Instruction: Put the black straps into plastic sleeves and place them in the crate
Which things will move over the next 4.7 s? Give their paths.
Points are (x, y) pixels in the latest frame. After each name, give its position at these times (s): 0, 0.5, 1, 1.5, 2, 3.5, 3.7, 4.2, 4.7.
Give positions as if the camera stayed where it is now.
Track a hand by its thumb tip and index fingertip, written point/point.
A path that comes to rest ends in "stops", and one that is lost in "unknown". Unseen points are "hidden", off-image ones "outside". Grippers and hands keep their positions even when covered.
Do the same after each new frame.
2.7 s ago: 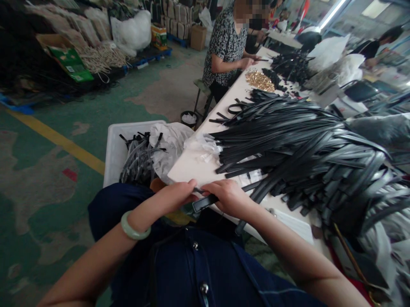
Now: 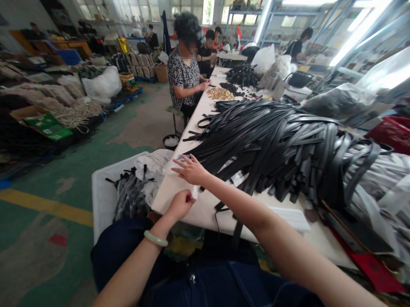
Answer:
clear plastic sleeve: (195, 192) (177, 207) (144, 235) (193, 220) (183, 220) (186, 220) (190, 219) (183, 236) (192, 226)
black strap: hidden hidden hidden hidden (234, 156) (212, 180) (214, 178) (214, 187) (211, 208)
right hand: (183, 176)/(176, 169) (191, 168)/(185, 162) (181, 237)/(175, 218) (199, 196)/(198, 202) (216, 167)/(221, 176) (200, 200)/(204, 204) (196, 208)/(202, 212) (197, 203)/(190, 201) unknown

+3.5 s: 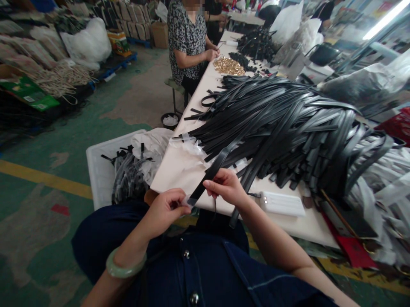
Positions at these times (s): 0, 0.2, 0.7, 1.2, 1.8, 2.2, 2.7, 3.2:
clear plastic sleeve: (187, 204) (190, 202) (183, 219) (192, 209) (199, 209) (198, 207) (185, 196) (195, 236)
black strap: (218, 164) (219, 162) (218, 172) (213, 192) (219, 205) (212, 200) (195, 196) (186, 209)
left hand: (193, 209)/(184, 214) (194, 207)/(190, 212) (196, 200)/(194, 212) (197, 201)/(197, 214) (205, 199)/(203, 213) (207, 191)/(206, 204) (157, 200)/(159, 201) (170, 217)/(158, 214)
right hand: (204, 185)/(207, 189) (199, 193)/(204, 196) (199, 187)/(191, 185) unknown

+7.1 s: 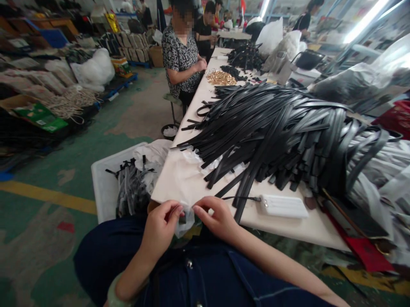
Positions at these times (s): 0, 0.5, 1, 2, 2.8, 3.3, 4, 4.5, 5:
clear plastic sleeve: (185, 222) (187, 230) (182, 224) (176, 226) (180, 219) (178, 217) (145, 208) (138, 201) (190, 211)
black strap: hidden hidden (247, 184) (195, 206) (189, 207) (187, 208) (191, 205) (200, 204) (204, 202)
left hand: (182, 208)/(183, 209) (184, 211)/(185, 209) (183, 208)/(173, 214) (182, 212)/(180, 217) (184, 219)/(186, 216) (187, 212)/(184, 193) (180, 212)/(182, 195) (185, 215)/(188, 196) (195, 210)/(196, 194)
right hand: (194, 211)/(192, 207) (181, 219)/(184, 222) (241, 200)/(241, 201) (193, 209)/(204, 208) (195, 203)/(199, 205) (191, 202)/(197, 203) (199, 199)/(202, 201) (216, 196)/(220, 197) (210, 197)/(213, 200)

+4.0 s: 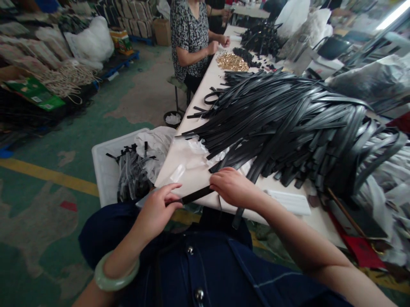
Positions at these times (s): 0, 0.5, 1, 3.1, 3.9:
clear plastic sleeve: (151, 195) (144, 187) (197, 201) (208, 176) (209, 202)
black strap: (197, 195) (209, 196) (212, 193) (214, 173) (201, 191)
left hand: (186, 202)/(188, 184) (192, 204)/(195, 186) (203, 201)/(203, 184) (167, 189)/(170, 192) (173, 198)/(172, 188)
right hand: (206, 190)/(209, 192) (227, 188)/(230, 189) (219, 188)/(222, 192) unknown

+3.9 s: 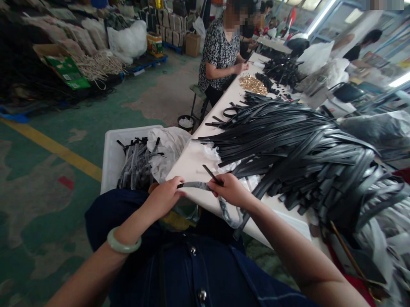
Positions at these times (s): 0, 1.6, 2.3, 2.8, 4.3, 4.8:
clear plastic sleeve: hidden hidden (196, 163) (151, 182) (195, 205) (178, 217)
left hand: (187, 193)/(187, 184) (128, 176)/(127, 178) (178, 165)/(175, 175) (162, 204)/(158, 210) (187, 180)/(181, 180) (192, 189)/(189, 194)
right hand: (207, 187)/(211, 196) (181, 149)/(181, 140) (216, 156)/(211, 148) (206, 179)/(199, 167) (213, 185)/(210, 179) (239, 147)/(236, 148)

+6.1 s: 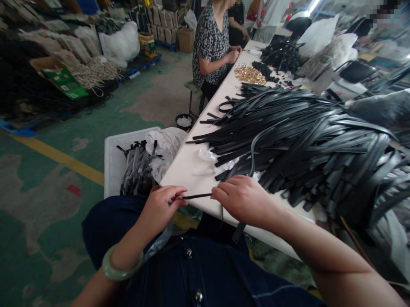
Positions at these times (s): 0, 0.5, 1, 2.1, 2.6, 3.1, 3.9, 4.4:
clear plastic sleeve: (160, 240) (164, 240) (173, 221) (184, 215) (194, 201) (204, 214) (228, 195) (233, 196)
black strap: (206, 195) (211, 198) (214, 200) (205, 204) (214, 196) (222, 198) (258, 194) (255, 193)
left hand: (181, 197)/(188, 193) (182, 197)/(184, 192) (169, 203)/(178, 193) (190, 201)/(197, 195) (192, 204)/(191, 212) (201, 206)/(202, 213) (231, 197)/(228, 206) (239, 196)/(236, 208)
right hand: (216, 197)/(220, 200) (224, 199)/(228, 203) (229, 203)/(231, 204) (212, 206)/(217, 206) (220, 196)/(226, 197) (223, 204)/(224, 204) (283, 193)/(283, 199) (271, 189)/(274, 195)

